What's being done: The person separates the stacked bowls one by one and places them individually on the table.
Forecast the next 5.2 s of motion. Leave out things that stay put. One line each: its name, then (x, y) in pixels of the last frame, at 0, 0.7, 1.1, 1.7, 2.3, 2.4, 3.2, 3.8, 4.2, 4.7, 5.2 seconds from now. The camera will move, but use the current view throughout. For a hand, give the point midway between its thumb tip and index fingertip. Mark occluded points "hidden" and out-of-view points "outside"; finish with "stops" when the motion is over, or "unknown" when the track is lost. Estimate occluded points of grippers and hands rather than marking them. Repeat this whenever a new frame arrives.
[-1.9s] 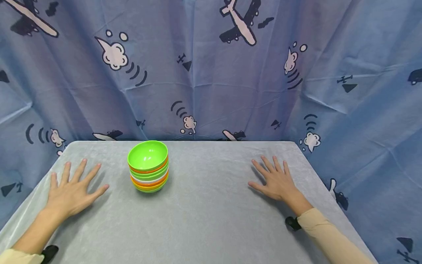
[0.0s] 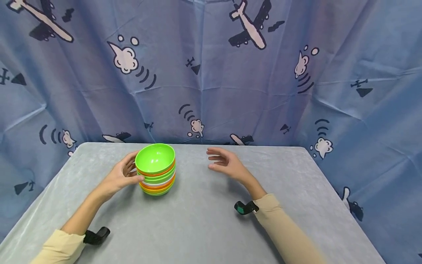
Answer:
green plastic bowl: (155, 158) (155, 158) (155, 158) (155, 159) (155, 159) (155, 159) (161, 149) (201, 145) (212, 148) (212, 150) (208, 151)
right hand: (216, 157) (192, 156) (180, 154) (170, 156) (169, 156) (169, 156) (176, 146) (213, 144) (223, 147) (223, 148) (220, 150)

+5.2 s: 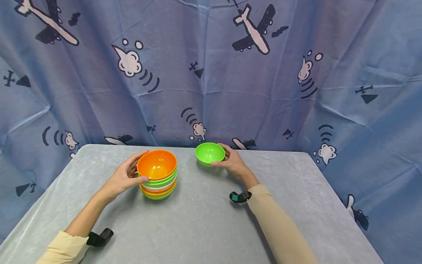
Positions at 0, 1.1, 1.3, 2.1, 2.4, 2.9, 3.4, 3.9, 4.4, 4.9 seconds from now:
right hand: (222, 153) (219, 156) (220, 157) (230, 152) (228, 151) (224, 150) (217, 152) (207, 153) (196, 154) (185, 158)

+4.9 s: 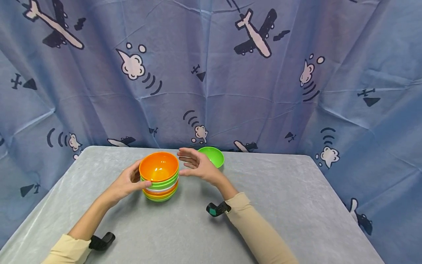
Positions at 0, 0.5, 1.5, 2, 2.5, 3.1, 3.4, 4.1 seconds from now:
orange plastic bowl: (159, 167) (159, 167) (159, 167) (162, 160) (169, 153) (183, 154) (192, 152) (215, 153)
right hand: (186, 160) (176, 163) (173, 164) (177, 157) (184, 150) (198, 150) (206, 150) (227, 152)

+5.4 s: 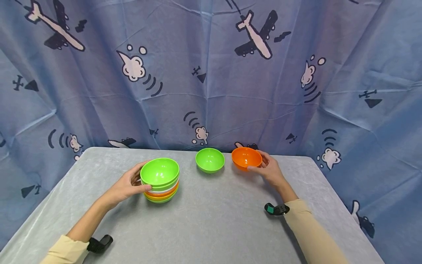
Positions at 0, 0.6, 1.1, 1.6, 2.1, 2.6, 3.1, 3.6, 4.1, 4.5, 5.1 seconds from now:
right hand: (259, 158) (258, 161) (258, 163) (263, 160) (261, 154) (253, 150) (236, 150) (216, 153) (203, 156) (195, 161) (184, 166)

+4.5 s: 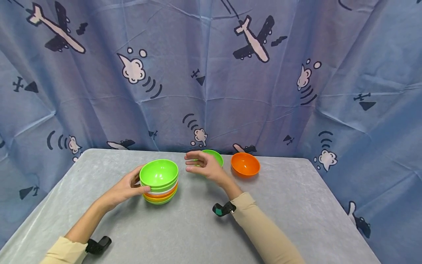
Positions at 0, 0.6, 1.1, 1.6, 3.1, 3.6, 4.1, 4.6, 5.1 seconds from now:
green plastic bowl: (159, 174) (159, 174) (159, 174) (159, 174) (160, 170) (164, 162) (171, 161) (184, 161) (205, 159)
right hand: (194, 162) (183, 167) (175, 170) (174, 170) (174, 166) (179, 157) (186, 158) (200, 158) (219, 157)

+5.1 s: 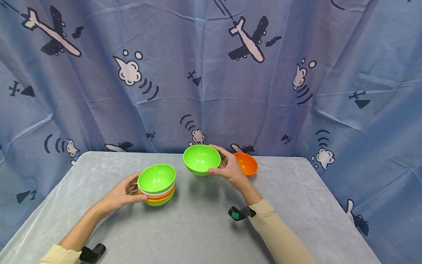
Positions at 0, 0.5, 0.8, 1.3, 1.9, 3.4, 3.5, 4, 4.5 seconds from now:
green plastic bowl: (202, 160) (219, 160) (231, 160) (254, 158) (276, 159) (277, 168) stops
right hand: (216, 157) (233, 158) (243, 158) (268, 156) (287, 158) (290, 166) (291, 164) (288, 157) (278, 154)

